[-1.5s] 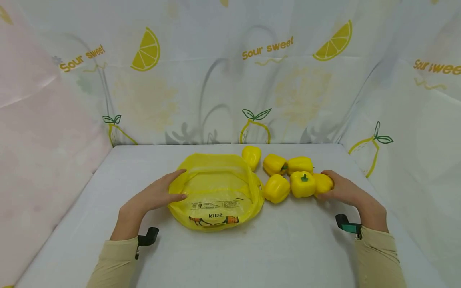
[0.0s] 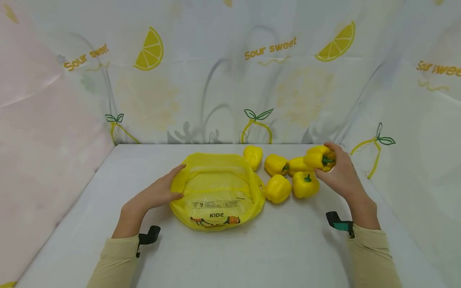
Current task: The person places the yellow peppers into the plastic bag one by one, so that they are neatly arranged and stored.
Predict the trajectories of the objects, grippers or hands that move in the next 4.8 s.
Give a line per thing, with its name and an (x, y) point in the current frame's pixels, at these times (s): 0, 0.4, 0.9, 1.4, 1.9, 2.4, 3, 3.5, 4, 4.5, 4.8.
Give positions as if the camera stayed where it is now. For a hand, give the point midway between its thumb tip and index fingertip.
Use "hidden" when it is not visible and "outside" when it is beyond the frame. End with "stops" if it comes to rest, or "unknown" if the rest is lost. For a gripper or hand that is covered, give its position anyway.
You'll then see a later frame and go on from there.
yellow bell pepper: (319, 158) (290, 155) (253, 162) (223, 172) (205, 180) stops
right hand: (318, 156) (286, 154) (247, 162) (217, 172) (202, 178) (206, 173) (243, 160) (278, 165) (295, 176) (300, 179) (299, 171)

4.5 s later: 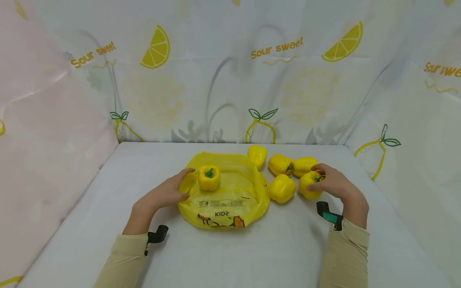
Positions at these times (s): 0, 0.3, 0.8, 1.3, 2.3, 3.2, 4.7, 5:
yellow bell pepper: (310, 185) (308, 178) (295, 161) (261, 164) (226, 177) stops
right hand: (305, 179) (304, 171) (292, 156) (255, 163) (223, 177) (233, 160) (304, 164) (304, 164)

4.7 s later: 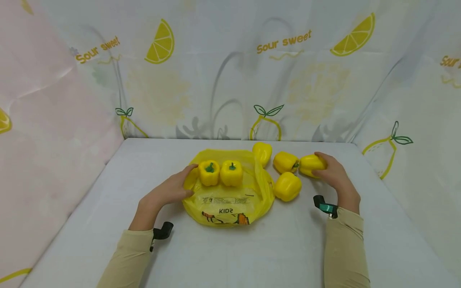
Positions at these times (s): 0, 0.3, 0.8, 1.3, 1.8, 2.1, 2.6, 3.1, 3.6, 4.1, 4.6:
yellow bell pepper: (312, 166) (312, 166) (308, 150) (274, 153) (247, 177) (245, 185) (250, 174) (248, 172) (248, 172) (251, 171) (252, 171)
right hand: (311, 162) (311, 162) (307, 146) (273, 151) (244, 176) (242, 182) (249, 170) (246, 171) (245, 171) (250, 168) (276, 171)

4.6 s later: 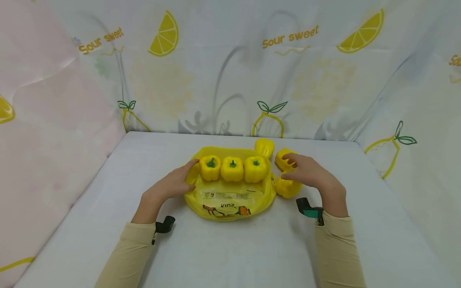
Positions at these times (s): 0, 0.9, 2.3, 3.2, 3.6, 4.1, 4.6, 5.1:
yellow bell pepper: (288, 186) (288, 187) (251, 192) (255, 192) stops
yellow bell pepper: (285, 158) (285, 158) (285, 158) (285, 158) (285, 158) (286, 160) (287, 150) (265, 153)
right hand: (278, 168) (280, 181) (251, 194) (271, 171) (285, 154) (284, 159) (287, 148) (263, 152)

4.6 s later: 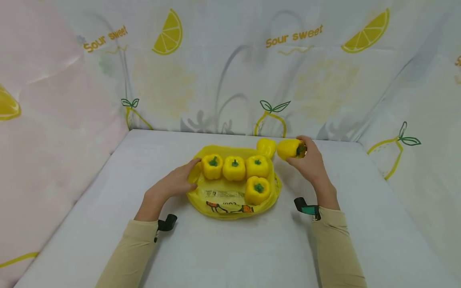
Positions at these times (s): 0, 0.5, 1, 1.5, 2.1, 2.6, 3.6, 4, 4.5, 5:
yellow bell pepper: (290, 150) (268, 152) (237, 180) (230, 190) (232, 191) (232, 191) (232, 191) (232, 191) (232, 191) hidden
yellow bell pepper: (266, 147) (266, 147) (266, 147) (266, 147) (266, 147) (266, 147) (274, 150) (278, 148) (249, 145) (207, 180)
right hand: (289, 148) (265, 151) (233, 182) (227, 188) (238, 173) (266, 141) (272, 150) (278, 146) (247, 148) (205, 185)

